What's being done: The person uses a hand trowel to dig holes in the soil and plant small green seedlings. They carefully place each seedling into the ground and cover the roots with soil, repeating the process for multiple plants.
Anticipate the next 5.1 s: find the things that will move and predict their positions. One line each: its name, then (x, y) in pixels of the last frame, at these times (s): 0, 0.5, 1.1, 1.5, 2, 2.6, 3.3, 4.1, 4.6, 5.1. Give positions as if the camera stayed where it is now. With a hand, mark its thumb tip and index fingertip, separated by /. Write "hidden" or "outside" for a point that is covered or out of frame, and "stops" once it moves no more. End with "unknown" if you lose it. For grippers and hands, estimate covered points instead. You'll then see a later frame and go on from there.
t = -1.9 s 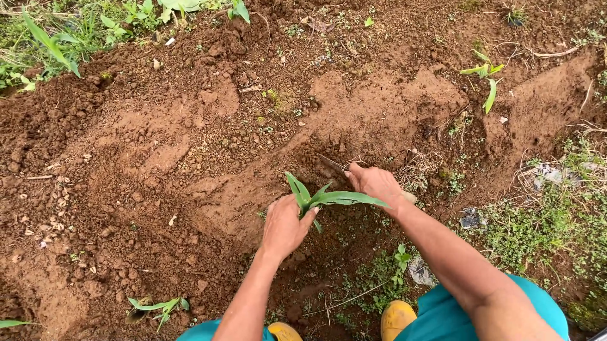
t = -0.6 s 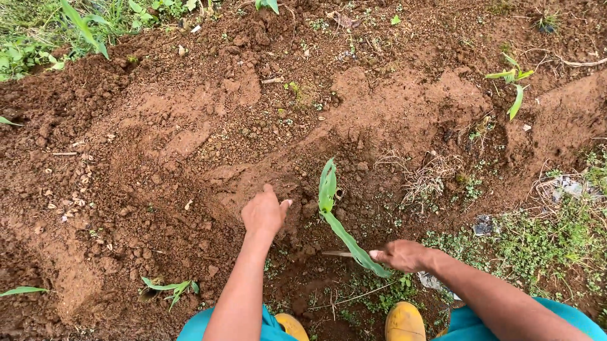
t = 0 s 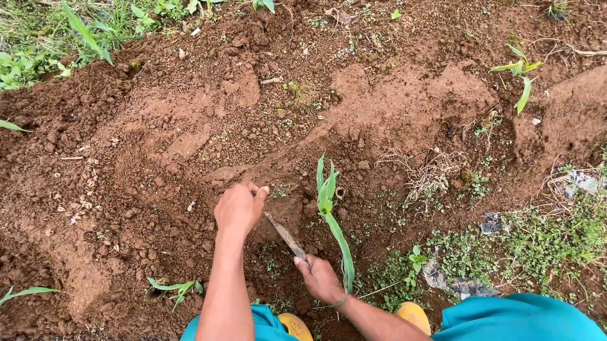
rusty knife blade: (285, 236) (306, 223) (301, 205) (303, 210) (299, 238) (342, 239) (400, 170) (372, 175) (370, 196) (372, 158)
wooden knife handle: (318, 278) (325, 287) (303, 275) (318, 283) (333, 281) (380, 252) (475, 218) (408, 226) (401, 224) (399, 192)
long-leaved corn seedling: (326, 208) (326, 208) (326, 208) (326, 208) (326, 208) (342, 205) (320, 184) (318, 182) (321, 182) (316, 181)
left hand: (266, 192)/(262, 203) (283, 211)/(275, 211) (278, 202)/(269, 186) (282, 198)/(278, 185) (277, 187)/(281, 186) (341, 220)/(327, 175) (328, 204)/(308, 176) (323, 203)/(311, 182) (323, 202)/(314, 182) (319, 204)/(317, 200)
right hand: (296, 258)/(304, 273) (308, 248)/(306, 262) (298, 227)/(295, 242) (306, 243)/(302, 256) (311, 258)/(319, 276) (346, 245)/(364, 257) (423, 192)/(425, 198) (392, 202)/(388, 211) (382, 209)/(383, 216) (380, 176)/(382, 183)

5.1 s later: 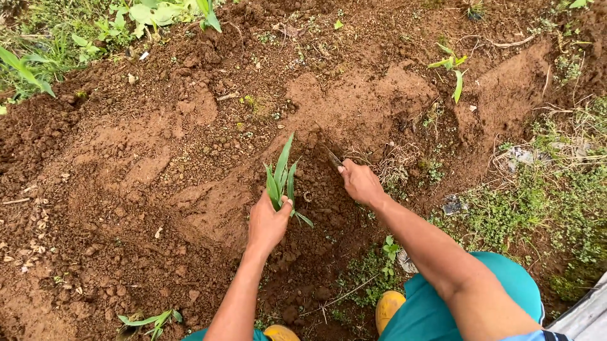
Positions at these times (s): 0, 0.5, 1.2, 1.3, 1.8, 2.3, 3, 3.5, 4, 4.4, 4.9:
rusty knife blade: (333, 157) (310, 178) (310, 183) (304, 192) (321, 148) (316, 169) (312, 196) (328, 195) (335, 247) (311, 251) (297, 267)
wooden knife handle: (362, 186) (387, 183) (391, 198) (389, 195) (397, 190) (397, 182) (364, 213) (368, 211) (403, 205) (385, 215) (367, 241)
long-leaved corn seedling: (280, 186) (278, 192) (289, 205) (292, 207) (298, 206) (275, 192) (279, 195) (287, 203) (286, 213) stops
left hand: (286, 208)/(284, 205) (292, 209)/(280, 194) (295, 220)/(271, 183) (303, 227)/(278, 188) (306, 217)/(294, 190) (291, 214)/(288, 207) (291, 217)/(289, 215) (305, 221)/(289, 201) (284, 230)/(273, 205) (270, 219)/(255, 200) (259, 214)/(244, 197)
right hand: (343, 173)/(346, 180) (335, 177)/(334, 183) (337, 197)/(327, 195) (335, 195)/(328, 196) (352, 170)/(341, 159) (354, 174)/(337, 169) (352, 209)/(338, 206) (360, 208)/(340, 200) (366, 226)/(367, 233) (359, 231)/(335, 237) (334, 259)/(328, 253)

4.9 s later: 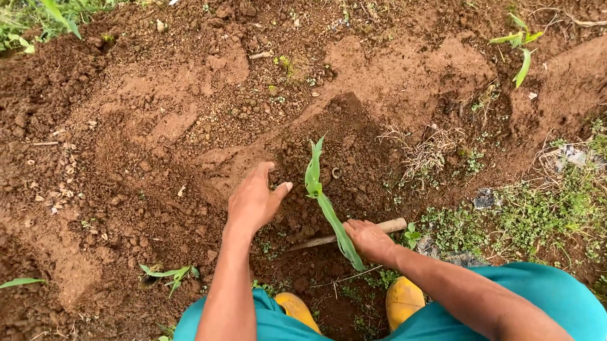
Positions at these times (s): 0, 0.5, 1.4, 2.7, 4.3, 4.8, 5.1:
rusty knife blade: (312, 243) (301, 253) (313, 236) (277, 236) (307, 126) (446, 106) (392, 139)
wooden knife handle: (387, 226) (383, 250) (392, 243) (316, 263) (345, 230) (412, 180) (383, 206)
left hand: (287, 188)/(271, 169) (285, 190)/(271, 170) (279, 192)/(264, 169) (260, 187)/(271, 192) (239, 152)/(236, 137) (370, 274)/(368, 235) unknown
right hand: (350, 241)/(344, 234) (332, 260)/(343, 260) (357, 247)/(358, 246) (287, 249)/(299, 257) (324, 175)/(313, 193) (427, 126)/(411, 125) (385, 167)/(375, 166)

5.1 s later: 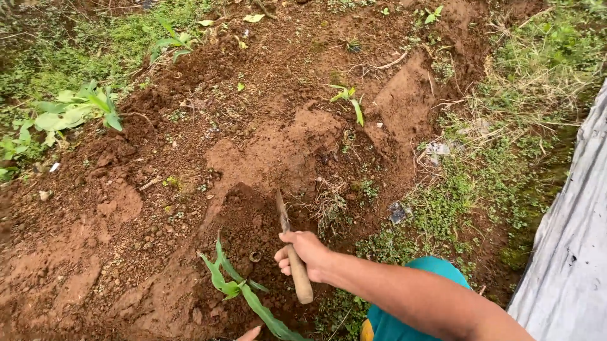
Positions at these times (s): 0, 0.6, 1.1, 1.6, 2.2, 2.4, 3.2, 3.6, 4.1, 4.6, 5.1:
rusty knife blade: (282, 210) (254, 200) (166, 312) (163, 314) (135, 336) (139, 340) outside outside (135, 330) (150, 328) (151, 330)
wooden knife handle: (299, 273) (283, 274) (248, 305) (240, 307) (225, 299) (224, 302) (238, 271) (275, 208) (311, 202) (326, 189) (330, 193)
right hand: (284, 238)/(280, 238) (262, 245)/(256, 250) (228, 319)/(231, 303) (223, 317)/(228, 302) (225, 313)/(230, 289) (221, 317)/(225, 291) (237, 280)/(234, 265) (275, 217)/(281, 220) (310, 210)/(313, 210) (320, 198)/(320, 192) (322, 200)/(319, 198)

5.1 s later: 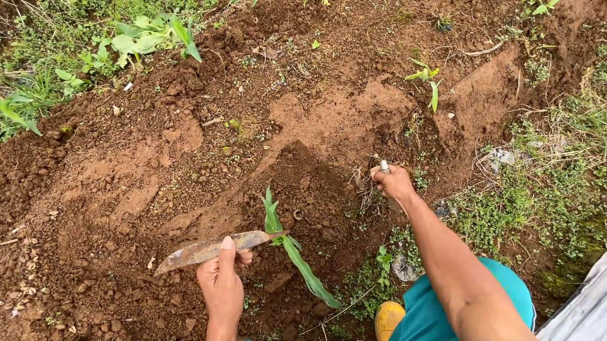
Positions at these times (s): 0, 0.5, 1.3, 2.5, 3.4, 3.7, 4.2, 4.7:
rusty knife blade: (211, 250) (209, 251) (224, 249) (205, 242) (232, 250) (233, 249) (222, 243) (222, 246)
wooden knife handle: (385, 170) (371, 180) (316, 215) (310, 227) (301, 237) (299, 239) (296, 239) (290, 253)
dry grass strands: (370, 189) (364, 179) (269, 222) (238, 235) (248, 245) (255, 244) (253, 244) (253, 253)
left hand: (229, 245)/(250, 256) (227, 246)/(248, 257) (242, 245)/(263, 255) (258, 237)/(252, 236) (278, 243)/(280, 242) (284, 244)/(287, 243) (228, 240)/(253, 242) (232, 241)/(248, 266)
right hand: (375, 174)/(372, 172) (366, 181)/(366, 186) (298, 230)/(304, 231) (304, 235)/(319, 236) (288, 250)/(306, 243) (288, 247)/(305, 246) (288, 252)/(297, 244) (282, 260)/(297, 254)

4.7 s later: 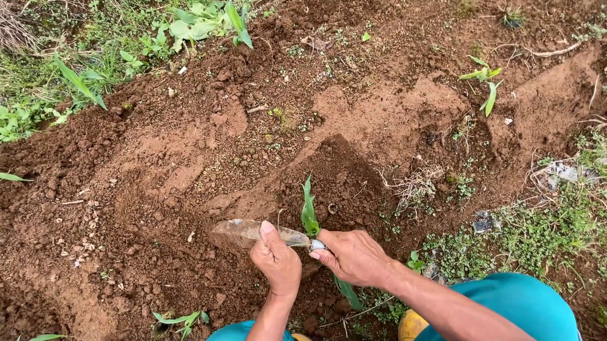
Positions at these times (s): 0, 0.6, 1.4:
rusty knife blade: (258, 231) (248, 229) (395, 92)
wooden knife handle: (322, 246) (321, 240) (418, 150)
dry grass strands: (286, 242) (281, 242) (399, 131)
left hand: (268, 227)/(280, 253) (247, 224)/(261, 254) (311, 234)/(311, 251)
right hand: (314, 252)/(328, 248) (316, 249)/(328, 240) (406, 151)/(408, 145)

